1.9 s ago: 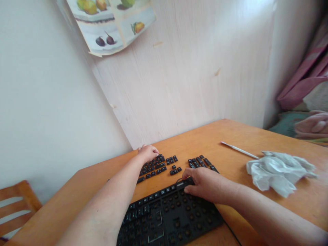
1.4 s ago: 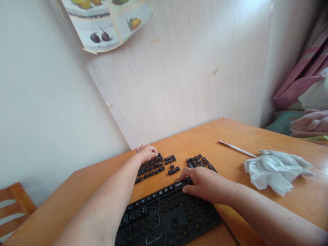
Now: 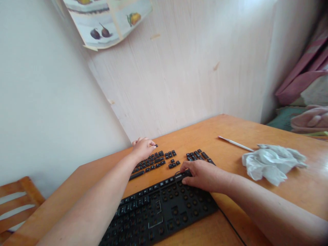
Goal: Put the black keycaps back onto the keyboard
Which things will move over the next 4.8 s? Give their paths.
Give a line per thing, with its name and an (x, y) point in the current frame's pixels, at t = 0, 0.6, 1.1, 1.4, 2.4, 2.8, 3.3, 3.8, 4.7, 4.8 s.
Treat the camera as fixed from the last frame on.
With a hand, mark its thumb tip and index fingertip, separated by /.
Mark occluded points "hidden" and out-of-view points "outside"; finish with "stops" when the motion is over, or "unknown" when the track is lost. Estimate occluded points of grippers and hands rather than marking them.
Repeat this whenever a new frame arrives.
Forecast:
wide black keycap: (156, 146) (153, 186) (156, 191) (157, 193) (157, 194) (157, 194) (157, 194) (154, 197) stops
left hand: (155, 147)/(155, 147) (151, 189)/(153, 186) (154, 195)/(155, 193) (155, 195)/(156, 194) (155, 195)/(158, 196) (155, 197)/(157, 196) (155, 197)/(157, 199) (144, 193)/(150, 190) (143, 205)/(155, 198) (143, 206)/(156, 200)

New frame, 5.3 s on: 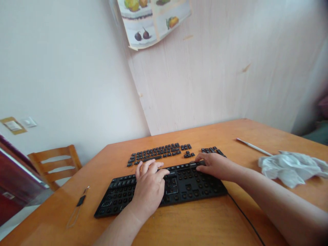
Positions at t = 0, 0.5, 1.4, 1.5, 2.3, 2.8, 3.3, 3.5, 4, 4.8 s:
left hand: (160, 179)/(170, 175) (161, 180)/(171, 176) (139, 158)/(142, 154) (131, 156)/(134, 151) (124, 157)/(122, 159) (126, 156)/(126, 162) (117, 155)/(123, 164) (115, 155)/(123, 163) (121, 156)/(125, 165) (128, 158)/(127, 168)
right hand: (199, 168)/(197, 163) (199, 168)/(198, 164) (200, 168)/(198, 163) (198, 165)/(197, 161) (178, 211)/(172, 173) (177, 205)/(172, 170) (180, 199)/(173, 171) stops

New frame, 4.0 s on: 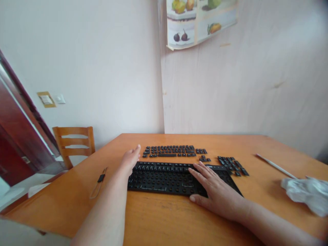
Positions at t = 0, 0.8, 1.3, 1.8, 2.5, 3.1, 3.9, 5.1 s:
left hand: (141, 145)/(141, 154) (147, 148)/(143, 158) (156, 152)/(153, 154) (177, 173)/(172, 159) (180, 200)/(181, 165) (179, 200)/(180, 165) (182, 198)/(181, 164) (184, 162)/(181, 167)

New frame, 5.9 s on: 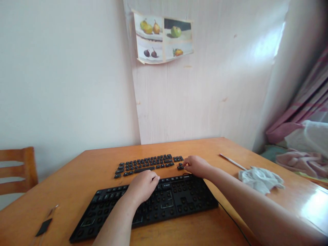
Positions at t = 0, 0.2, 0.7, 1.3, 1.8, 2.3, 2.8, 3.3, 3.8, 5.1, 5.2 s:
small black keycap: (182, 167) (182, 167) (183, 167) (183, 167) (186, 191) (187, 204) (187, 206) stops
right hand: (186, 168)/(183, 167) (184, 168)/(182, 167) (185, 169)/(183, 168) (185, 168)/(184, 168) (190, 194)/(189, 194) (192, 207)/(191, 207) (191, 208)/(190, 209) stops

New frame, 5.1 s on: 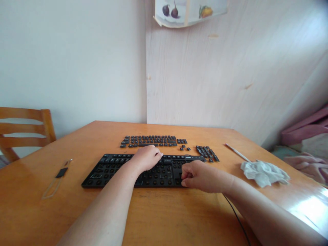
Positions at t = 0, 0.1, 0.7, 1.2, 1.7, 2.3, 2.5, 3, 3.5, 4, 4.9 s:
small black keycap: (181, 149) (181, 149) (181, 149) (181, 149) (181, 149) (181, 149) (181, 149) (181, 148) (181, 150) (181, 148) (179, 181)
right hand: (186, 185)/(187, 184) (188, 184)/(187, 183) (196, 184)/(192, 196) (197, 183)/(194, 196) (196, 184)/(195, 196) (193, 155)/(191, 158) (190, 150)/(187, 151) (183, 149)/(181, 149) (183, 151)/(182, 151) (182, 151)/(181, 151) (182, 182)/(179, 183)

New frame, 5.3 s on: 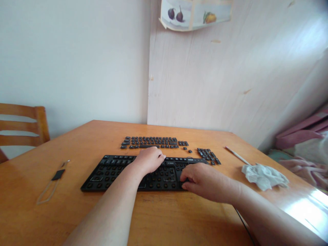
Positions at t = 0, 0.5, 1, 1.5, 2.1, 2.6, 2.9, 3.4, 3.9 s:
right hand: (186, 185)/(184, 186) (185, 185)/(186, 187) (186, 185)/(186, 188) (185, 185)/(187, 188) (187, 184)/(189, 191) (190, 186)/(189, 192) (190, 186)/(189, 191) (188, 179)/(192, 189) (190, 185)/(194, 195)

